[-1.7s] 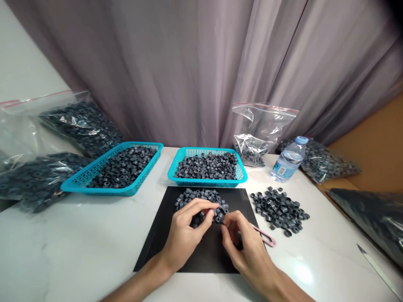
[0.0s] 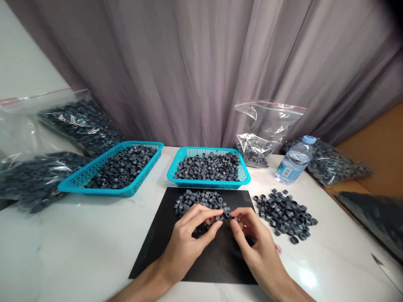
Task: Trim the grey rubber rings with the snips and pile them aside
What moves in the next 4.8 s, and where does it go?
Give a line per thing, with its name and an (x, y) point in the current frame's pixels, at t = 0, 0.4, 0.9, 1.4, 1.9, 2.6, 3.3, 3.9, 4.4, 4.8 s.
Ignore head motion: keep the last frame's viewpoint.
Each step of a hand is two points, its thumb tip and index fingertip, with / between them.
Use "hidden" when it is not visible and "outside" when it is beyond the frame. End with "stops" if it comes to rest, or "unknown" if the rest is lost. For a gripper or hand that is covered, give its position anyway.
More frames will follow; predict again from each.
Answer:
grey rubber ring: (227, 215) (225, 222) (230, 223) (227, 210) (229, 209) (229, 213) (227, 213) (229, 211) (226, 213) (225, 219)
left hand: (217, 223)/(224, 213) (217, 228)/(224, 219) (217, 222)/(220, 214) (216, 209)/(222, 209) (218, 208)/(224, 207) (225, 217)/(228, 214) (223, 220)/(227, 208) (227, 220)/(228, 209) (225, 218)/(225, 210) (227, 226)/(232, 212)
right hand: (234, 221)/(231, 219) (230, 228)/(228, 224) (231, 227)/(230, 220) (234, 215)/(232, 208) (237, 217)/(235, 204) (242, 222)/(235, 214) (235, 221)/(229, 211) (236, 218)/(230, 210) (231, 222)/(224, 209) (231, 221)/(226, 214)

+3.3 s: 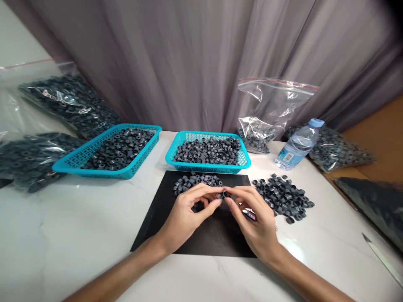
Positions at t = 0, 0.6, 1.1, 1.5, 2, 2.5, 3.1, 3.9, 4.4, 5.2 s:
grey rubber ring: (224, 194) (226, 192) (223, 194) (222, 200) (211, 211) hidden hidden hidden hidden hidden
grey rubber ring: hidden hidden hidden hidden hidden hidden hidden (223, 205) (236, 199) (222, 204)
left hand: (219, 201)/(224, 190) (224, 200)/(225, 191) (221, 199)/(222, 191) (223, 206)/(229, 193) (215, 195)/(228, 204) (200, 176)/(193, 189) (201, 208)/(195, 215) (227, 213)/(220, 220) (226, 205)/(220, 213) (225, 212)/(218, 214)
right hand: (232, 202)/(226, 192) (233, 199)/(227, 191) (228, 202)/(221, 190) (228, 202)/(223, 195) (221, 212)/(219, 193) (204, 239)/(195, 230) (211, 230)/(200, 233) (232, 212)/(221, 203) (244, 203)/(239, 199) (231, 219)/(223, 204)

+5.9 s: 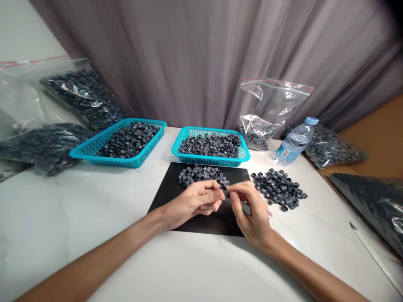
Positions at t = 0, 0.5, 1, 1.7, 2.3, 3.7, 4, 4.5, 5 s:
handful of grey rubber rings: hidden hidden hidden (213, 203) (213, 210) (207, 212) stops
left hand: (226, 192)/(218, 198) (225, 194)/(217, 198) (226, 195)/(224, 196) (228, 191)/(234, 198) (227, 186)/(240, 204) (220, 188)/(225, 205) (219, 192)/(224, 207) (214, 194)/(221, 203) (218, 196)/(222, 205)
right hand: (234, 195)/(228, 191) (228, 198)/(224, 193) (230, 192)/(229, 188) (266, 177)/(266, 180) (260, 176)/(260, 178) (235, 194)/(230, 191) (232, 200)/(229, 201) (229, 204)/(226, 198) (233, 197)/(221, 194)

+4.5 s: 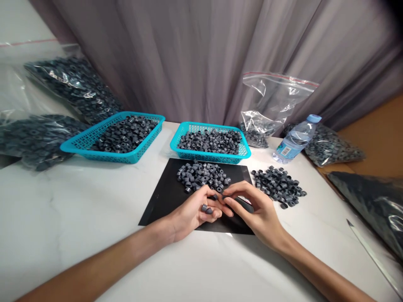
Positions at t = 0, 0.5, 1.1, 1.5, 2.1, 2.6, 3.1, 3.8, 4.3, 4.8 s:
handful of grey rubber rings: (207, 209) (208, 207) (206, 201) (209, 200) (208, 199) (211, 200) (210, 200) (209, 201) (210, 201) (211, 192)
left hand: (214, 191)/(221, 201) (218, 193)/(222, 203) (220, 191)/(206, 202) (223, 190)/(215, 202) (221, 187)/(216, 198) (221, 187)/(226, 195) (219, 183)/(226, 194) (225, 187)/(232, 199) (226, 187)/(229, 198) (230, 192)/(229, 190)
right hand: (230, 201)/(227, 195) (235, 195)/(222, 191) (225, 200)/(217, 194) (225, 199)/(217, 196) (229, 195)/(226, 197) (228, 195)/(228, 190) (230, 193)/(217, 190) (231, 192)/(223, 191) stops

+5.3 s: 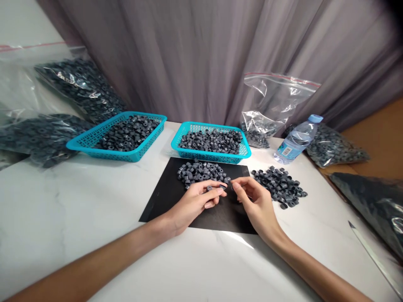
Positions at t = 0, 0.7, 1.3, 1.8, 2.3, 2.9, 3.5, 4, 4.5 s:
pink-handled snips: (266, 208) (266, 208) (266, 208) (266, 208) (266, 208) (266, 208) (266, 208) (266, 208) (249, 197)
handful of grey rubber rings: (209, 190) (211, 196) (209, 201) (211, 200) (210, 198) (209, 196) hidden hidden (211, 196)
left hand: (226, 193)/(227, 187) (226, 194)/(230, 192) (224, 185)/(226, 192) (225, 187)/(227, 191) (220, 180)/(229, 190) (219, 180)/(225, 192) (225, 183)/(224, 196) (226, 183)/(225, 194) (226, 188)/(223, 190)
right hand: (235, 185)/(233, 185) (235, 187)/(232, 186) (227, 199)/(224, 194) (230, 191)/(225, 186) (233, 187)/(233, 189) (233, 188)/(234, 188) (232, 192)/(228, 189) (238, 189)/(233, 179) (248, 197)/(251, 199)

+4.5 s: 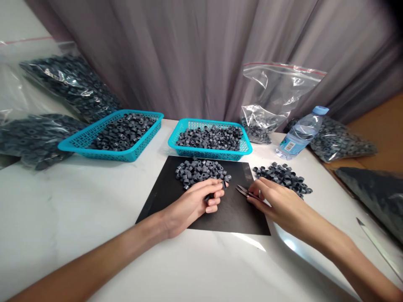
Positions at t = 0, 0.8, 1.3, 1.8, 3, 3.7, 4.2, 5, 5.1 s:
pink-handled snips: (251, 195) (244, 191) (243, 190) (242, 190) (242, 192) (243, 192) (243, 192) (248, 190) (248, 190)
right hand: (250, 196)/(253, 198) (241, 193)/(231, 187) (245, 195)/(232, 182) (243, 194)/(231, 180) (245, 196)/(232, 182) (245, 195)/(233, 182) (246, 196)/(233, 183) (249, 192)/(236, 179) (249, 192)/(236, 179)

